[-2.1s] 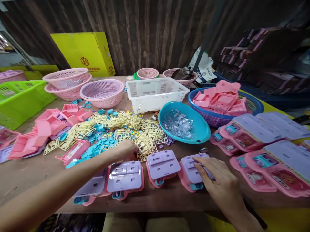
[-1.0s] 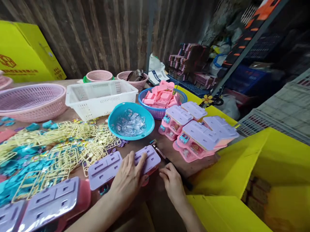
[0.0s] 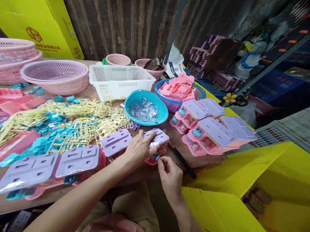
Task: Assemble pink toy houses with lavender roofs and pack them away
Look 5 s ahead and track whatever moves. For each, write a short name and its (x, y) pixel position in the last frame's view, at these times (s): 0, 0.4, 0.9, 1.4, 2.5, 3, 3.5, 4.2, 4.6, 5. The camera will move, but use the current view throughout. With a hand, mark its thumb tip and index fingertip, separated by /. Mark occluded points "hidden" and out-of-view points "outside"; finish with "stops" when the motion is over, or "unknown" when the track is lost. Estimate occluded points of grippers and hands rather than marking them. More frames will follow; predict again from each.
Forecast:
pink toy house with lavender roof: (157, 143) (157, 142) (158, 141) (164, 145) (159, 149) stops
pink toy house with lavender roof: (117, 144) (117, 144) (117, 144) (117, 144) (114, 156) (107, 170) (104, 165) (108, 160) (112, 157) (115, 155)
left hand: (158, 145)/(155, 132) (158, 144)/(155, 131) (161, 146)/(156, 131) (165, 156)/(163, 135) (110, 170)/(120, 152) (109, 185)/(112, 168) (106, 175)/(108, 159) (110, 166)/(113, 151) (114, 162)/(116, 148) (117, 161)/(119, 147)
right hand: (160, 161)/(158, 162) (161, 158)/(158, 160) (163, 157)/(161, 160) (177, 160)/(183, 155) (138, 136)/(135, 137) (137, 145)/(136, 146) (137, 151)/(137, 153) (133, 158)/(134, 162) (122, 172)/(122, 176) (122, 174)/(120, 177)

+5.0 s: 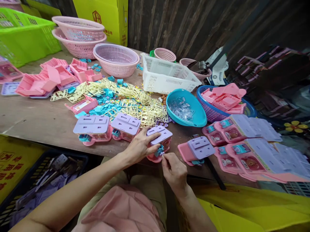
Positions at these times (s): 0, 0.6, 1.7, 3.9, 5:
pink toy house with lavender roof: (159, 140) (169, 145) (172, 151) stops
pink toy house with lavender roof: (125, 126) (125, 126) (125, 126) (142, 137) (147, 135)
left hand: (158, 145)/(160, 134) (167, 159)/(171, 145) (135, 138)/(138, 142) (139, 145)/(141, 130) (98, 129)/(105, 142)
right hand: (164, 157)/(160, 160) (177, 153)/(175, 156) (135, 142)/(128, 140) (164, 127)/(160, 128) (103, 134)/(98, 137)

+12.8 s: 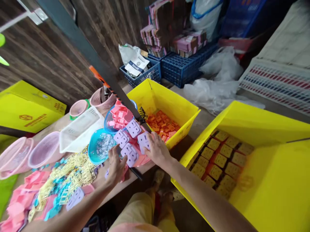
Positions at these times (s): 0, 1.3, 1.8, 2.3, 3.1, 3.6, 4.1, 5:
pink toy house with lavender roof: (130, 155) (218, 175) hidden hidden hidden hidden hidden hidden
pink toy house with lavender roof: (144, 142) (241, 189) (220, 189) hidden hidden hidden hidden hidden
pink toy house with lavender roof: hidden hidden hidden hidden (139, 158) (218, 166) (197, 148) hidden
pink toy house with lavender roof: hidden hidden hidden hidden (152, 143) (244, 169) (210, 160) hidden
left hand: (123, 156)/(120, 143) (226, 179)/(219, 170) unknown
right hand: (144, 148)/(146, 133) (235, 187)/(250, 190) (217, 190)/(227, 190) (223, 177)/(231, 175) (153, 151)/(156, 136) (233, 168)/(263, 173) (208, 160)/(221, 162) (213, 153)/(218, 152)

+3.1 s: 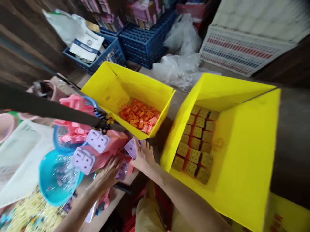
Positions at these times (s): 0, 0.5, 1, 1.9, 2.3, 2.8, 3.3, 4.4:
pink toy house with lavender roof: (123, 169) (207, 149) (180, 130) hidden hidden hidden hidden hidden
pink toy house with lavender roof: (133, 149) (225, 140) (193, 137) hidden hidden hidden hidden hidden
pink toy house with lavender roof: (86, 160) (86, 160) (86, 160) (86, 160) (86, 159) (147, 157) (199, 155) (206, 153)
pink toy house with lavender roof: (100, 141) (100, 141) (100, 141) (100, 141) (98, 141) (97, 147) (235, 142) (213, 159)
left hand: (113, 175)/(124, 161) (202, 150)/(192, 134) (183, 132)/(179, 126) (196, 152)/(196, 137) (82, 170)/(74, 150) unknown
right hand: (136, 158)/(135, 138) (216, 142)/(239, 138) (191, 137)/(202, 135) (197, 134)/(200, 130) (100, 156)/(99, 139) (98, 151)/(94, 140) (229, 143)/(247, 143) (213, 149)/(219, 146)

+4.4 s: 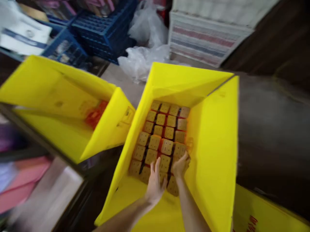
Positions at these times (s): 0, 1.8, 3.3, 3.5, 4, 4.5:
pink toy house with lavender roof: hidden hidden outside outside (74, 220) (152, 149)
pink toy house with lavender roof: (13, 174) (13, 174) (13, 174) (15, 168) (2, 191) (193, 136)
left hand: (161, 175)/(159, 158) (153, 140)/(144, 125) outside unknown
right hand: (177, 154)/(185, 149) (170, 131)/(193, 128) (31, 204)/(20, 192) (18, 179)/(21, 161) (7, 201)/(12, 169) (184, 135)/(211, 132)

